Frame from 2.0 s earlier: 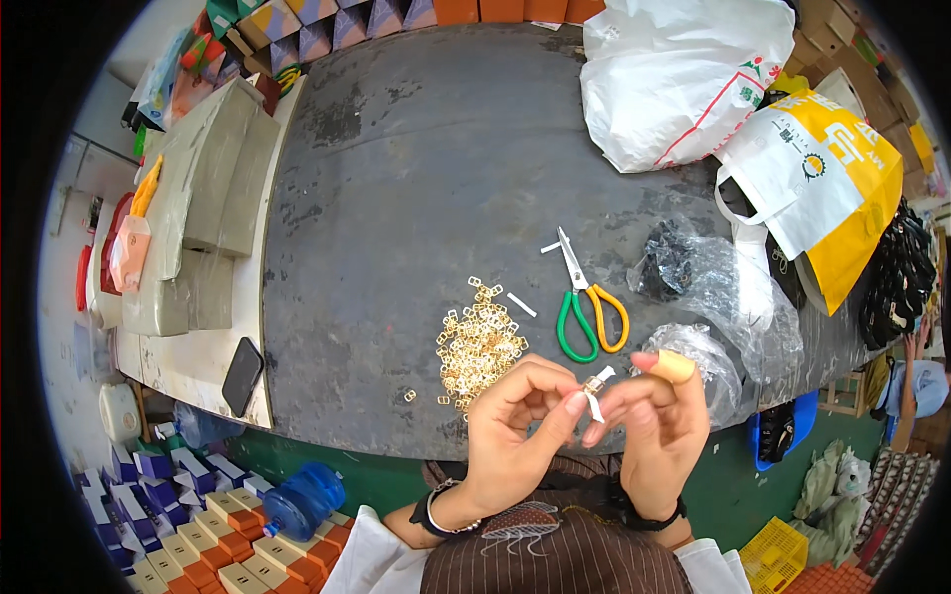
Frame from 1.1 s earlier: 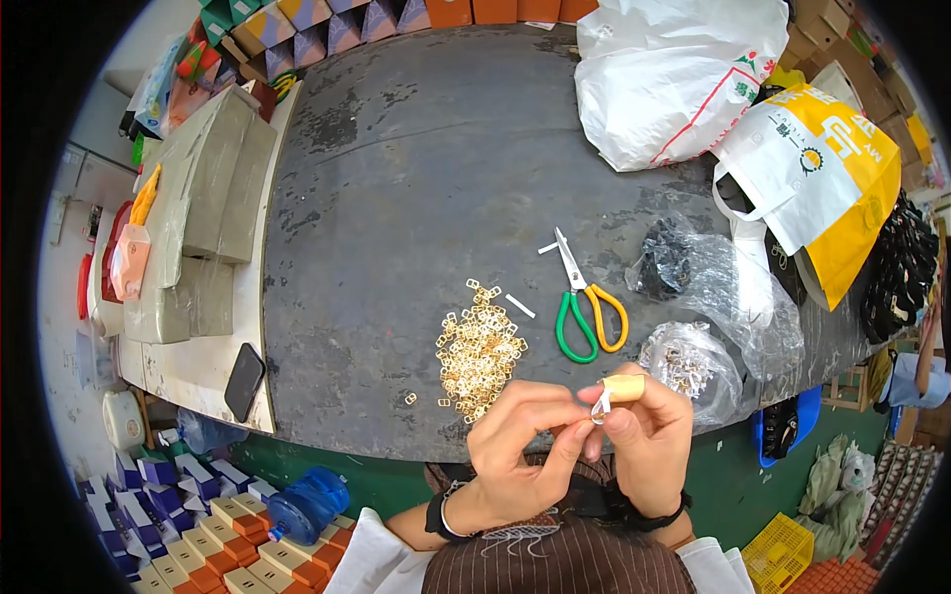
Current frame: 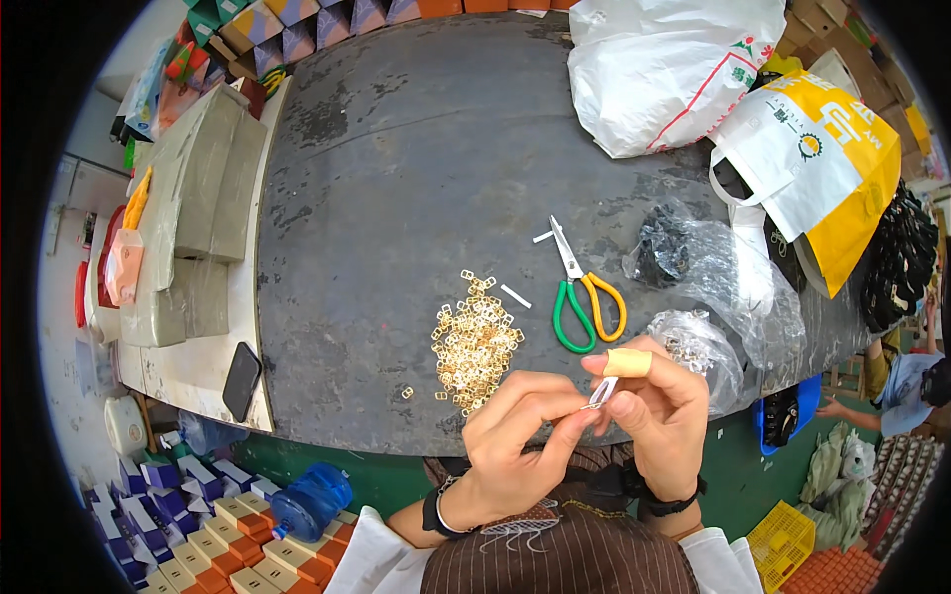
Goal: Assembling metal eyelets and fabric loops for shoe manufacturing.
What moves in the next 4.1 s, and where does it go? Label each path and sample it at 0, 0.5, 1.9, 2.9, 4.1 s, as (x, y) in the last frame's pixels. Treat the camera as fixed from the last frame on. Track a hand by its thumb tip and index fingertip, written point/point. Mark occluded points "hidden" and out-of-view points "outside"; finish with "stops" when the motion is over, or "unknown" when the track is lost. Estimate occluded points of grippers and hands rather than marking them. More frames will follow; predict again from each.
short white fabric strip: (516, 296) (516, 296) (529, 293) (582, 364) (558, 376)
small gold metal buckle: hidden hidden (509, 289) (554, 380) (568, 384)
left hand: (590, 406)/(587, 399) (591, 402)/(581, 400) (500, 287)/(502, 282) (550, 392)/(553, 362) (567, 383)/(568, 363)
right hand: (604, 390)/(595, 374) (599, 386)/(594, 381) (542, 304)/(545, 301) (594, 371)/(583, 357) (582, 391)/(574, 372)

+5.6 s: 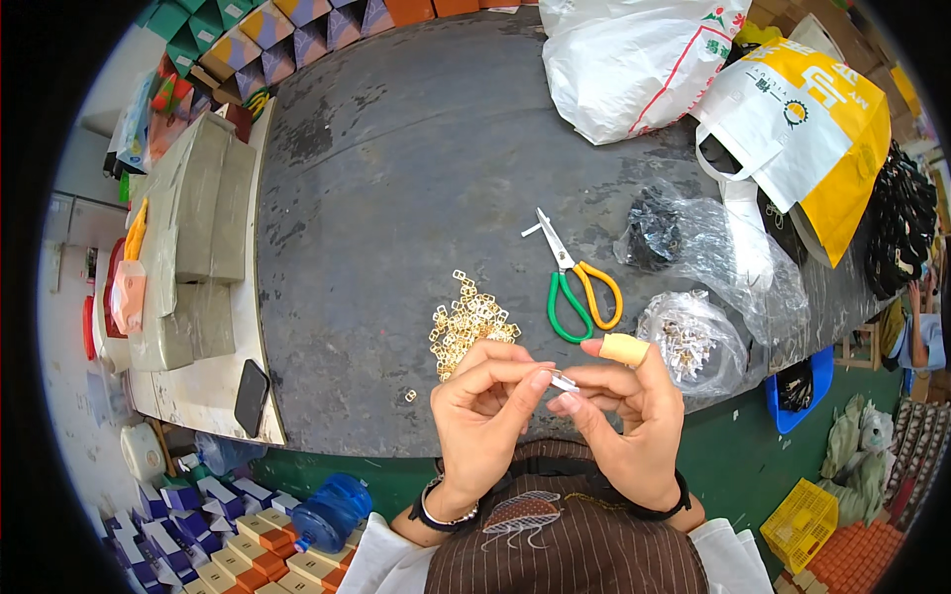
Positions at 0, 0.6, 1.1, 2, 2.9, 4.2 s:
short white fabric strip: (565, 383) (562, 388) (567, 388) (531, 386) (528, 374) (530, 362)
right hand: (569, 395)/(589, 347) (577, 404)/(575, 365) (572, 389)/(574, 372) (566, 387)/(557, 384) (561, 378)/(554, 381) (550, 372)/(541, 381)

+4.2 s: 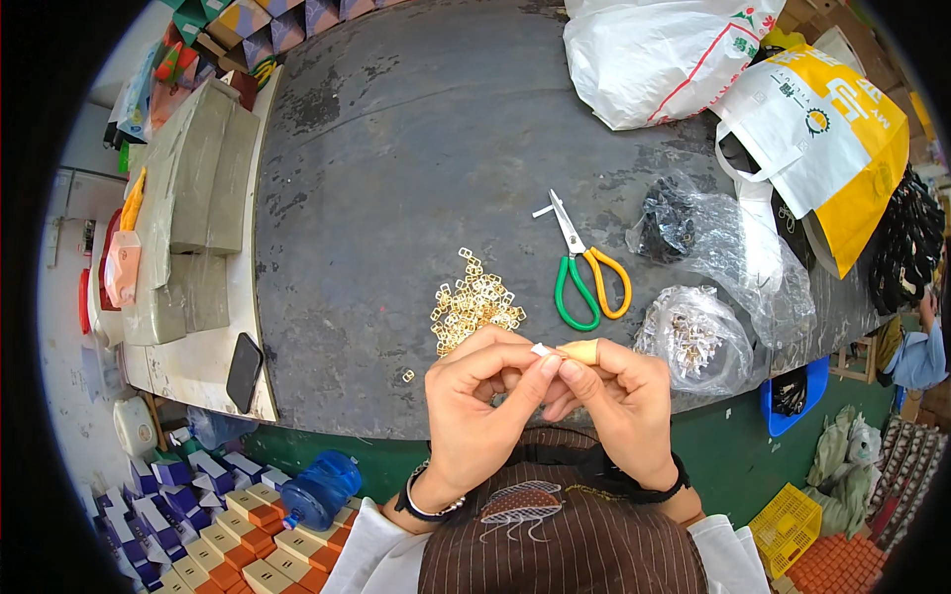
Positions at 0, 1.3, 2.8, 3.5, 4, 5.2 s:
short white fabric strip: (541, 350) (577, 357) (572, 339) (590, 356) (595, 365) hidden
small gold metal buckle: hidden hidden (569, 339) (585, 374) (581, 380) hidden
left hand: (548, 362)/(551, 359) (566, 365)/(569, 347) (553, 351)/(555, 342) (570, 383)/(567, 374) (573, 384)/(570, 379) (474, 339)/(467, 337)
right hand: (562, 363)/(551, 371) (582, 363)/(577, 375) (593, 376)/(613, 341) (600, 370)/(616, 322) (587, 380)/(584, 362) (698, 327)/(701, 317)

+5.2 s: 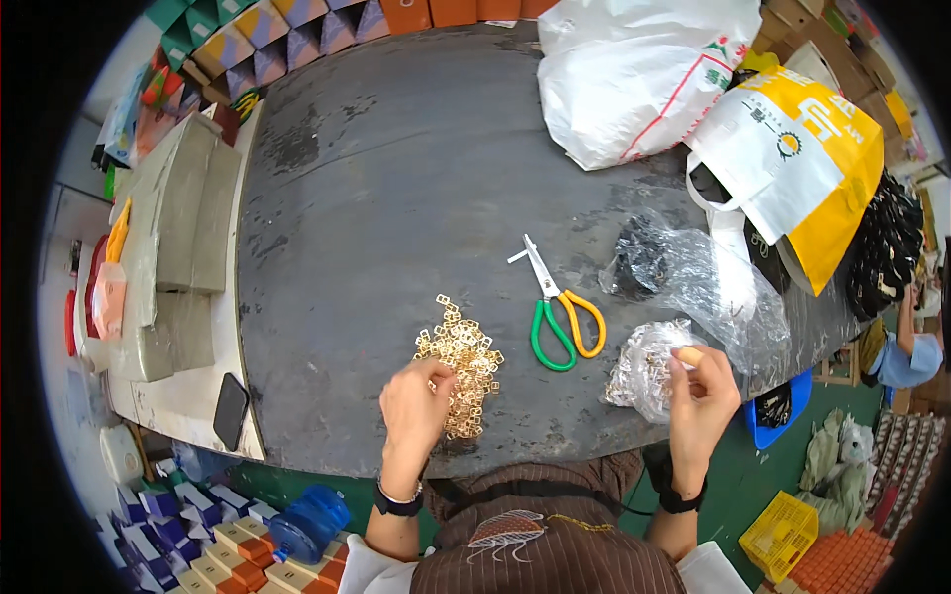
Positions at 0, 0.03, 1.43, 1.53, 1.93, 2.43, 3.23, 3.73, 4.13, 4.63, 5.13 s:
short white fabric strip: (519, 255) (519, 255) (529, 337) (541, 362) (553, 406) (556, 424) (551, 456) (552, 447) (547, 444) (541, 440) (547, 430)
small gold metal buckle: hidden hidden (468, 343) (484, 361) (519, 403) (529, 427) (546, 446) (545, 446) (554, 442) (555, 437) (549, 428)
left hand: (456, 382)/(449, 380) (446, 377)/(439, 375) (458, 344)/(466, 335) (474, 364)/(481, 347) (515, 414)/(519, 382) (530, 439)/(530, 407) (547, 458)/(541, 430) (551, 458)/(542, 429) (550, 454)/(546, 425) (544, 442)/(546, 421) (533, 423)/(543, 410)
right hand: (672, 364)/(675, 354) (657, 356)/(659, 346) (541, 337)/(535, 331) (554, 361)/(541, 353) (562, 405)/(555, 400) (566, 428)/(554, 400) (562, 452)/(542, 435) (563, 446)/(548, 439) (569, 445)/(549, 427) (566, 439)/(558, 409) (564, 425)/(561, 399)

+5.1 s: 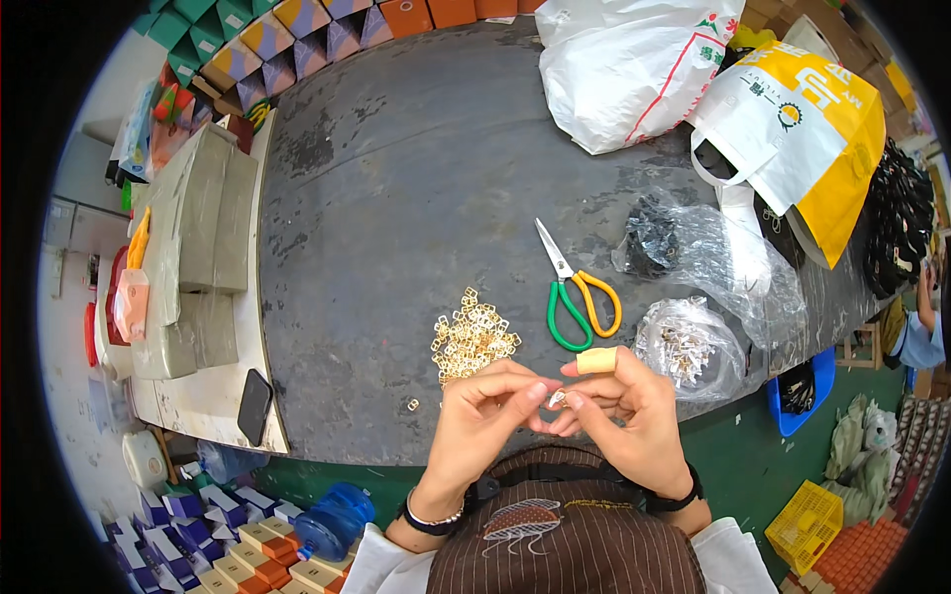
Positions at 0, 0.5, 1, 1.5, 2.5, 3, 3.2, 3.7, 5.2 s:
short white fabric strip: (556, 398) (565, 394) (552, 394) (559, 399) (526, 378) (528, 375) (526, 376) (529, 387) (557, 418)
small gold metal buckle: (560, 398) (552, 384) (540, 374) (550, 378) (554, 388) (553, 383) (552, 383) (557, 388) (563, 397)
left hand: (544, 394)/(554, 381) (543, 388)/(543, 378) (533, 380)/(539, 375) (540, 382)/(548, 381) (537, 387)/(542, 386) (538, 384)/(544, 381) (534, 381)/(540, 380) (526, 386)/(522, 388) (551, 401)/(558, 390)
right hand: (574, 395)/(570, 369) (584, 383)/(576, 344) (576, 400)/(568, 356) (567, 398)/(558, 382) (559, 393)/(550, 391) (560, 391)/(552, 393) (558, 391)/(555, 397) (557, 396)/(565, 406) (566, 402)/(566, 405)

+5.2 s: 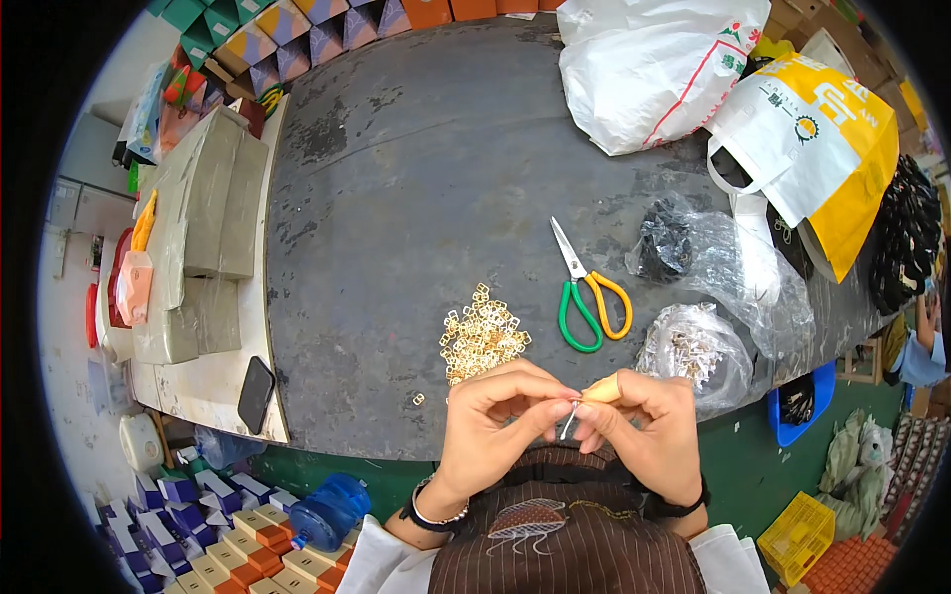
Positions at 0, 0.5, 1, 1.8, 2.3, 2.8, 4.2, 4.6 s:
short white fabric strip: (569, 420) (578, 407) (569, 379) (587, 375) (595, 385) (589, 390) hidden hidden
small gold metal buckle: (576, 399) (584, 390) (567, 374) (583, 393) (585, 400) (578, 398) hidden hidden
clear plastic bag of looped buckles: (695, 358) (695, 358) (695, 358) (695, 358) (695, 358) (695, 358) (721, 370) (671, 371)
left hand: (564, 404)/(572, 393) (562, 389)/(570, 375) (553, 384)/(559, 373) (571, 399)/(572, 384) (575, 407)/(575, 396) (579, 406)/(569, 405) (665, 351)/(667, 343) (618, 357)/(610, 345)
right hand: (579, 405)/(578, 408) (589, 395)/(596, 394) (602, 377)/(620, 347) (582, 391)/(609, 329) (580, 403)/(576, 373) (587, 395)/(585, 382) (769, 357)/(766, 362) (702, 377)/(706, 360)

